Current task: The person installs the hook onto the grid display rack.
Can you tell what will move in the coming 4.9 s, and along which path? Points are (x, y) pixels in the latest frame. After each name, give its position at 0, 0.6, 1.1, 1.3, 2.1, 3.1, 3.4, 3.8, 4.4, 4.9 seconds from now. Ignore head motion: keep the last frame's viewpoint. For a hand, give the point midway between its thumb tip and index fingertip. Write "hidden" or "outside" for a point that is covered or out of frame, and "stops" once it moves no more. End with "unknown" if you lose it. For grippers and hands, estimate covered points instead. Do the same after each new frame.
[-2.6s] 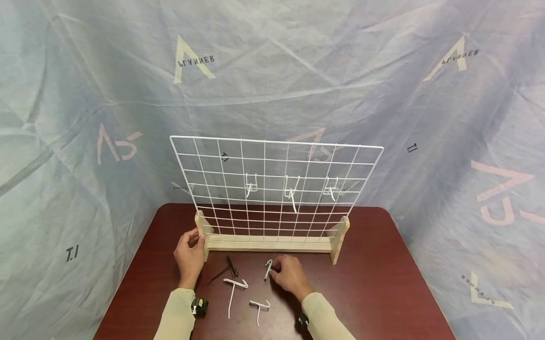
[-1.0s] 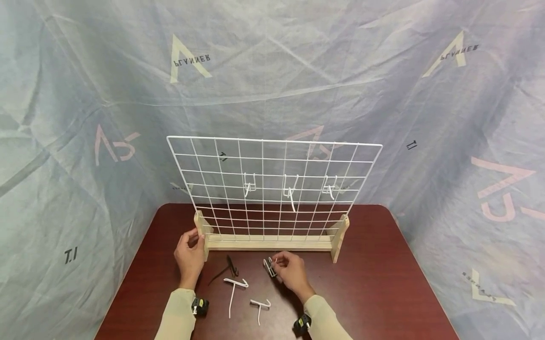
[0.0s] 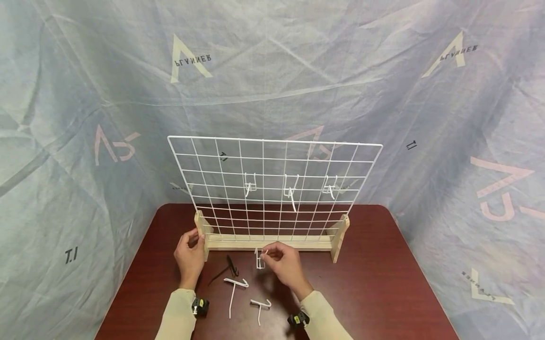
short white wire hook: (261, 258) (251, 247) (237, 228) (232, 221) (216, 203) (213, 177) (214, 176) (216, 177) (217, 180) (216, 183)
right hand: (262, 255) (253, 245) (235, 234) (229, 230) (214, 212) (206, 187) (208, 186) (208, 186) (210, 192) (210, 198)

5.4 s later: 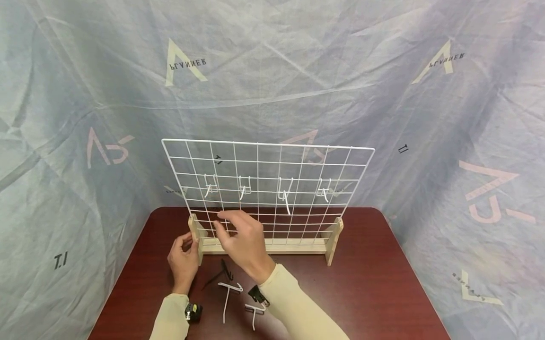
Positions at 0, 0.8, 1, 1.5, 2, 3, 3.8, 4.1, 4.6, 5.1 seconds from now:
short white wire hook: (255, 311) (255, 311) (255, 311) (255, 311) (255, 311) (256, 306) (256, 300) stops
right hand: (217, 219) (242, 249) (246, 259) (256, 286) (258, 299) (261, 303) (260, 289) (260, 296) (263, 305) (265, 303)

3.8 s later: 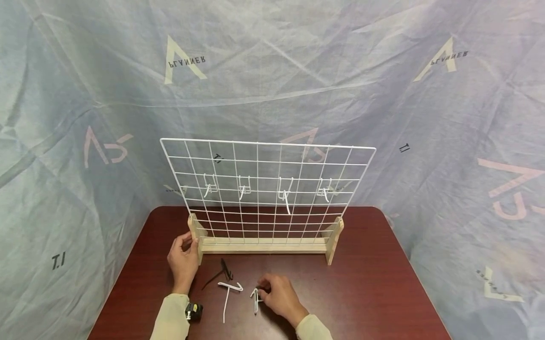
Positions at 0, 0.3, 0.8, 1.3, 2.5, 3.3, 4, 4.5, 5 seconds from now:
short white wire hook: (256, 300) (256, 301) (257, 302) (259, 301) (265, 297) (277, 274) (286, 248) (298, 227) (307, 211)
right hand: (260, 289) (260, 295) (263, 305) (265, 302) (269, 290) (281, 272) (292, 249) (304, 232) (312, 216)

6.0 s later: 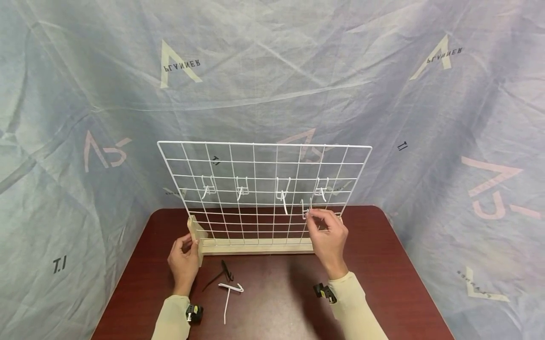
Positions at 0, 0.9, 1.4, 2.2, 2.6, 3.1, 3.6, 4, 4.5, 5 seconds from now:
right hand: (310, 213) (306, 224) (300, 241) (258, 270) (246, 276) (235, 284) (237, 288) (238, 283) stops

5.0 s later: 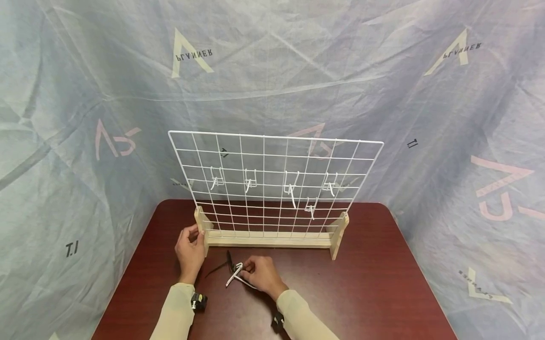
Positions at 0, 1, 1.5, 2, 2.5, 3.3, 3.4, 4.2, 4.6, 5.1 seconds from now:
long white wire hook: (236, 276) (237, 278) (243, 278) (247, 279) (251, 279) (257, 248) (257, 244) (265, 213) (271, 203) (274, 203)
right hand: (243, 272) (249, 286) (255, 282) (255, 277) (257, 271) (263, 247) (263, 243) (272, 216) stops

